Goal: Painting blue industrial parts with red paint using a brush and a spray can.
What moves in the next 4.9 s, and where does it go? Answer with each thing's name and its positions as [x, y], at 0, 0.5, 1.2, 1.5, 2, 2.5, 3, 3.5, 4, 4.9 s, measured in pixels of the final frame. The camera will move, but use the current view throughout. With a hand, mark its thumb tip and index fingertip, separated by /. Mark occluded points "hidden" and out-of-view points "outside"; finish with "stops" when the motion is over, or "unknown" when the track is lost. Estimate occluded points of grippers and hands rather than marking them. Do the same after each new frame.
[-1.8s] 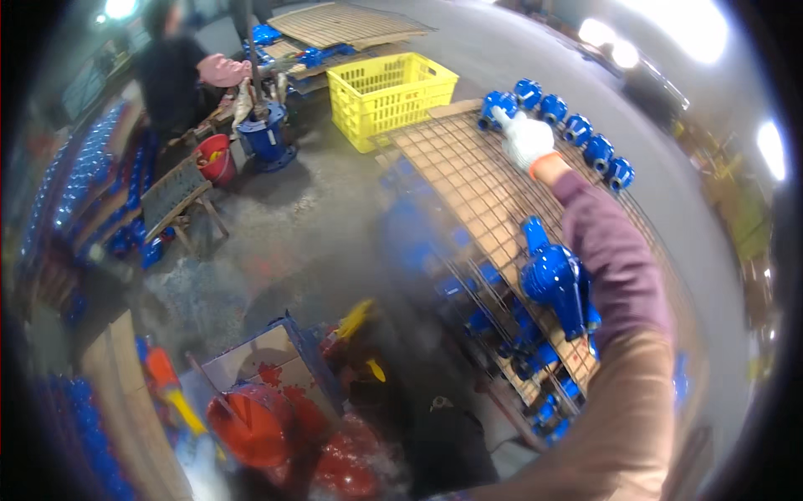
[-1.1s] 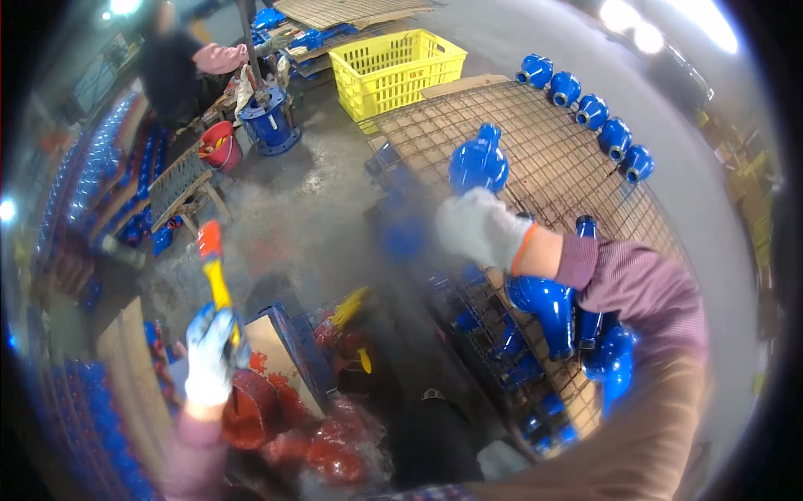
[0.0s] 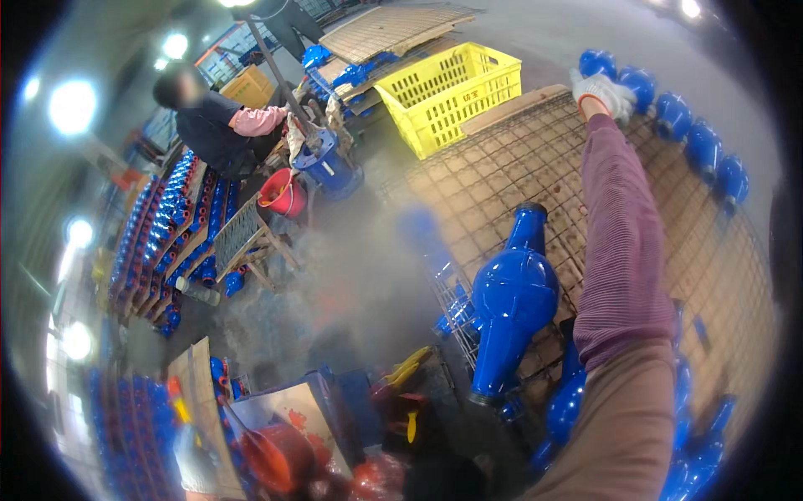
yellow-handled paint brush: [181, 407] [193, 419] [207, 418] [206, 414] [207, 423] [222, 400] [214, 403] [216, 412] [217, 442] [203, 461]
blue valve housing: [597, 66] [591, 80] [574, 229] stops
blue valve housing: [635, 88] [635, 88] [623, 212] [632, 216] stops
blue valve housing: [673, 115] [673, 115] [673, 115] [673, 115] [673, 115] [673, 115] [678, 119] [674, 137] [688, 201] outside
blue valve housing: [704, 147] [704, 147] [704, 147] [703, 154] [703, 169] [724, 331] stops
blue valve housing: [731, 179] [731, 179] [731, 179] [731, 179] [731, 179] [757, 321] stops
left hand: [182, 426]/[193, 436] [193, 438]/[206, 446] [209, 438]/[221, 446] [212, 437]/[225, 447] [217, 443]/[225, 450] [225, 418]/[229, 431] [220, 429]/[227, 437] [226, 437]/[230, 443] [225, 462]/[233, 468] [216, 479]/[224, 486]
right hand: [570, 72]/[605, 85] [589, 98]/[613, 108] [651, 210]/[648, 218] [695, 170]/[715, 175] [708, 210]/[719, 215] [734, 363]/[739, 363] [655, 147]/[656, 115] [660, 180]/[664, 166] [701, 205]/[698, 190] outside

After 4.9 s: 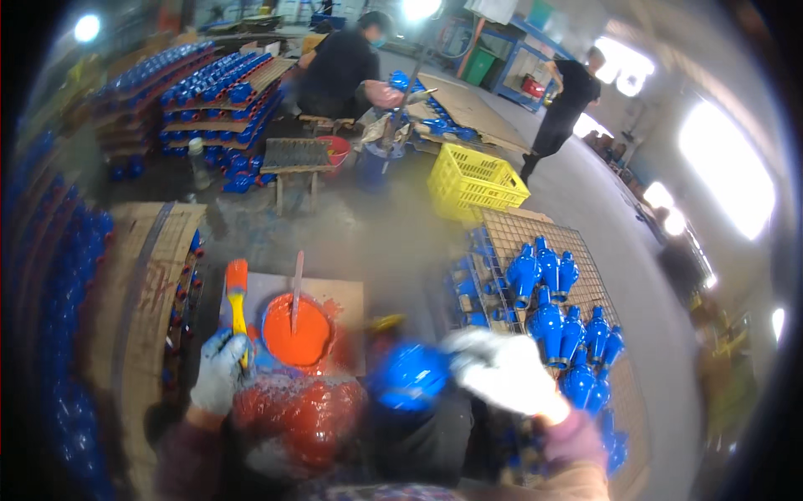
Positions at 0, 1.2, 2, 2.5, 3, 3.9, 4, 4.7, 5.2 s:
yellow-handled paint brush: [237, 307] [320, 414] [316, 430] [313, 441] [332, 444] [391, 402] [391, 401] [389, 398] [343, 338]
blue valve housing: [408, 376] outside outside outside [306, 499] [273, 462] [270, 466] [215, 372] [213, 389]
left hand: [239, 338]/[244, 350] [328, 440]/[334, 442] [335, 454]/[344, 450] [315, 470]/[325, 463] [305, 468]/[321, 466] [230, 435]/[280, 429] [229, 442]/[280, 431] [163, 352]/[213, 341] [162, 368]/[208, 364]
right hand: [465, 365]/[454, 348] outside outside/[304, 481] [354, 452]/[327, 442] [341, 438]/[331, 429] [386, 401]/[387, 391] [387, 399]/[386, 389] [406, 394]/[393, 384] [334, 341]/[342, 334]

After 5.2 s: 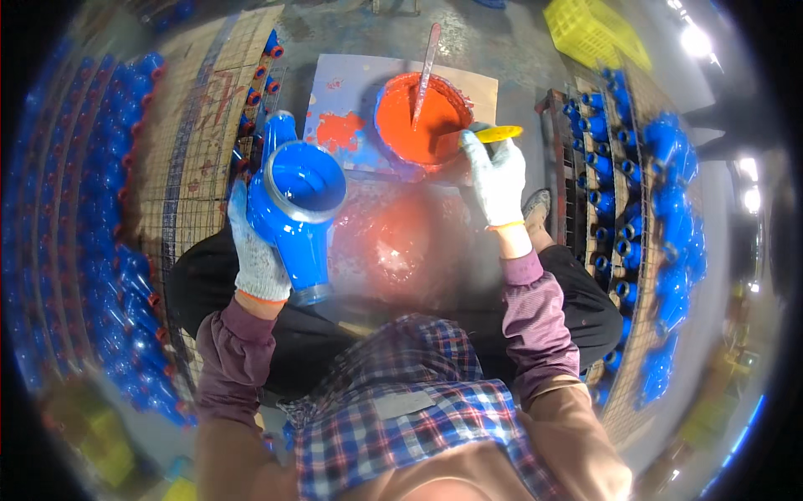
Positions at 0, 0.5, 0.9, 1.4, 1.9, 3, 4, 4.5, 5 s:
yellow-handled paint brush: [477, 138] [488, 150] [510, 198] [498, 199] [526, 286] [577, 183] [539, 251] [524, 236] [521, 233]
blue valve housing: [296, 200] [320, 213] [394, 268] [428, 286] [422, 284] [417, 230] [427, 254] [409, 273] [411, 267]
left hand: [224, 185]/[288, 169] [281, 214]/[309, 184] [395, 291]/[405, 244] [408, 331]/[433, 330] [403, 303]/[420, 252] [420, 262]/[415, 205] [418, 294]/[417, 232] [373, 243]/[391, 238] [410, 263]/[459, 274]
right hand: [467, 139]/[474, 133] [477, 151]/[482, 146] [526, 193]/[511, 191] [501, 198]/[493, 195] [507, 291]/[509, 273] [585, 182]/[571, 177] [526, 255]/[529, 239] [522, 250]/[527, 234] [519, 250]/[525, 233]

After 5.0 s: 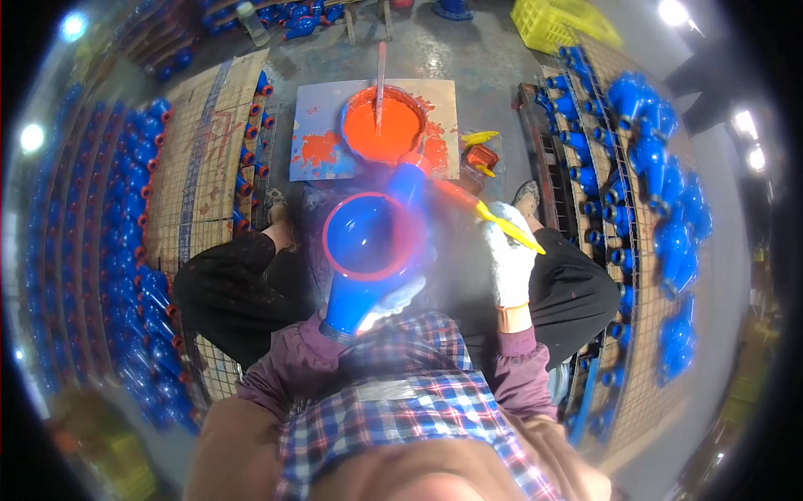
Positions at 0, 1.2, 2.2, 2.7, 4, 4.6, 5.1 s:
yellow-handled paint brush: [486, 213] [528, 187] [498, 229] [492, 219] [540, 210] [476, 260] [480, 251]
blue valve housing: [373, 248] [385, 234] [400, 246] [395, 261] [391, 248] [396, 255] [375, 264]
left hand: [372, 245]/[418, 251] [389, 246]/[388, 195] [392, 273]/[397, 215] [358, 225]/[395, 228] [383, 263]/[410, 216] [379, 267]/[407, 217] [380, 268]/[392, 225]
right hand: [487, 229]/[491, 213] [545, 175]/[525, 179] [482, 229]/[487, 217] [495, 233]/[498, 217] [534, 212]/[537, 197] [460, 262]/[469, 248] [474, 259]/[477, 245]

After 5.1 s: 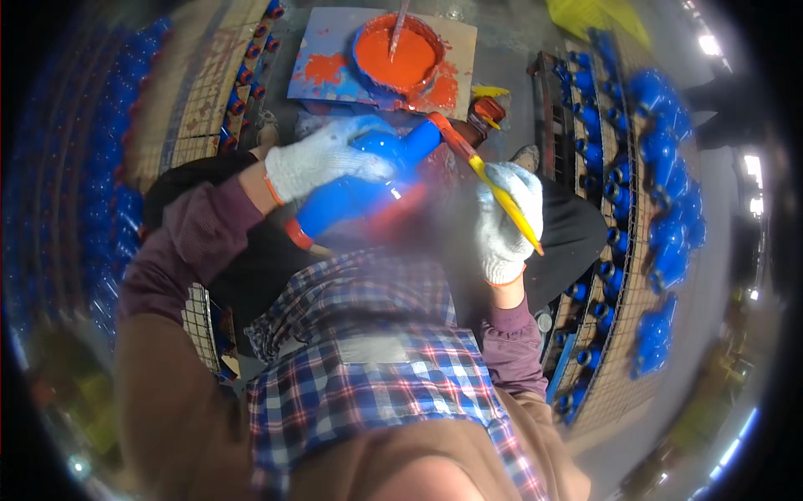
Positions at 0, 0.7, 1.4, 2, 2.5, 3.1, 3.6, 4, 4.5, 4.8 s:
yellow-handled paint brush: [487, 179] [529, 176] [534, 199] [502, 200] [497, 89] [438, 62] [422, 72] [458, 42] [635, 97] [631, 78]
blue valve housing: [370, 178] [386, 115] [405, 67] [376, 49] [173, 89] [146, 170] [143, 164] hidden hidden hidden
left hand: [375, 182]/[395, 139] [338, 83]/[418, 108] [392, 42]/[419, 53] [351, 28]/[387, 37] [136, 107]/[177, 58] [155, 165]/[136, 170] [150, 162]/[132, 165] [163, 162]/[152, 168] [180, 161]/[190, 156] [149, 213]/[161, 207]
right hand: [478, 187]/[486, 171] [528, 186]/[541, 172] [514, 205]/[536, 194] [493, 216]/[500, 200] [504, 109]/[506, 89] [438, 62]/[443, 56] [424, 81]/[426, 66] [452, 51]/[456, 70] [627, 105]/[633, 98] [624, 93]/[622, 83]

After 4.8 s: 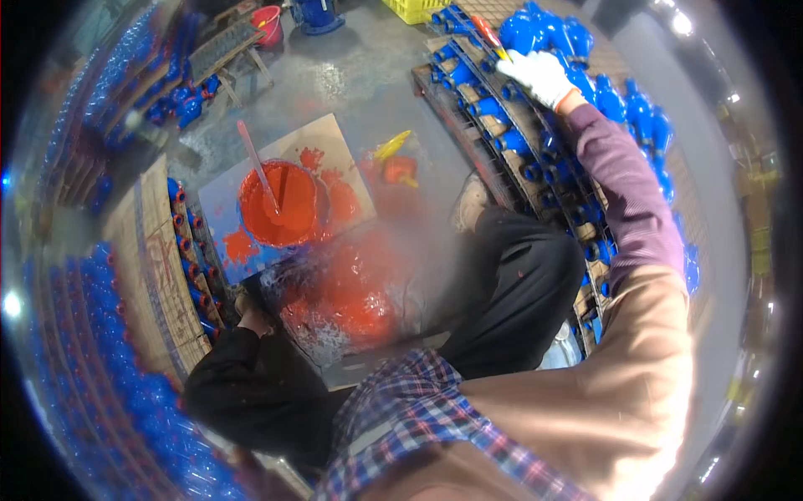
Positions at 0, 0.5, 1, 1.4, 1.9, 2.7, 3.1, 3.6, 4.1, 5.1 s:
yellow-handled paint brush: [501, 51] [513, 102] [381, 189] [378, 203] [366, 247] [324, 195] [338, 199] [378, 222] [332, 247] [380, 316]
blue valve housing: [521, 35] [408, 214] [279, 326] [238, 323] [243, 319] [237, 323] [228, 333] [298, 365] [325, 348] [291, 337]
left hand: [200, 419]/[206, 412] [179, 342]/[170, 319] [256, 310]/[291, 302] [213, 306]/[247, 294] [232, 309]/[254, 287] [204, 324]/[221, 300] [210, 338]/[221, 306] [312, 368]/[296, 364] [333, 371]/[344, 370] [260, 325]/[284, 296]
right hand: [504, 74]/[497, 62] [485, 170]/[502, 141] [360, 178]/[341, 178] [413, 178]/[373, 187] [369, 242]/[361, 232] [314, 202]/[321, 189] [329, 200]/[335, 189] [389, 207]/[377, 214] [323, 245]/[330, 238] [401, 336]/[377, 326]

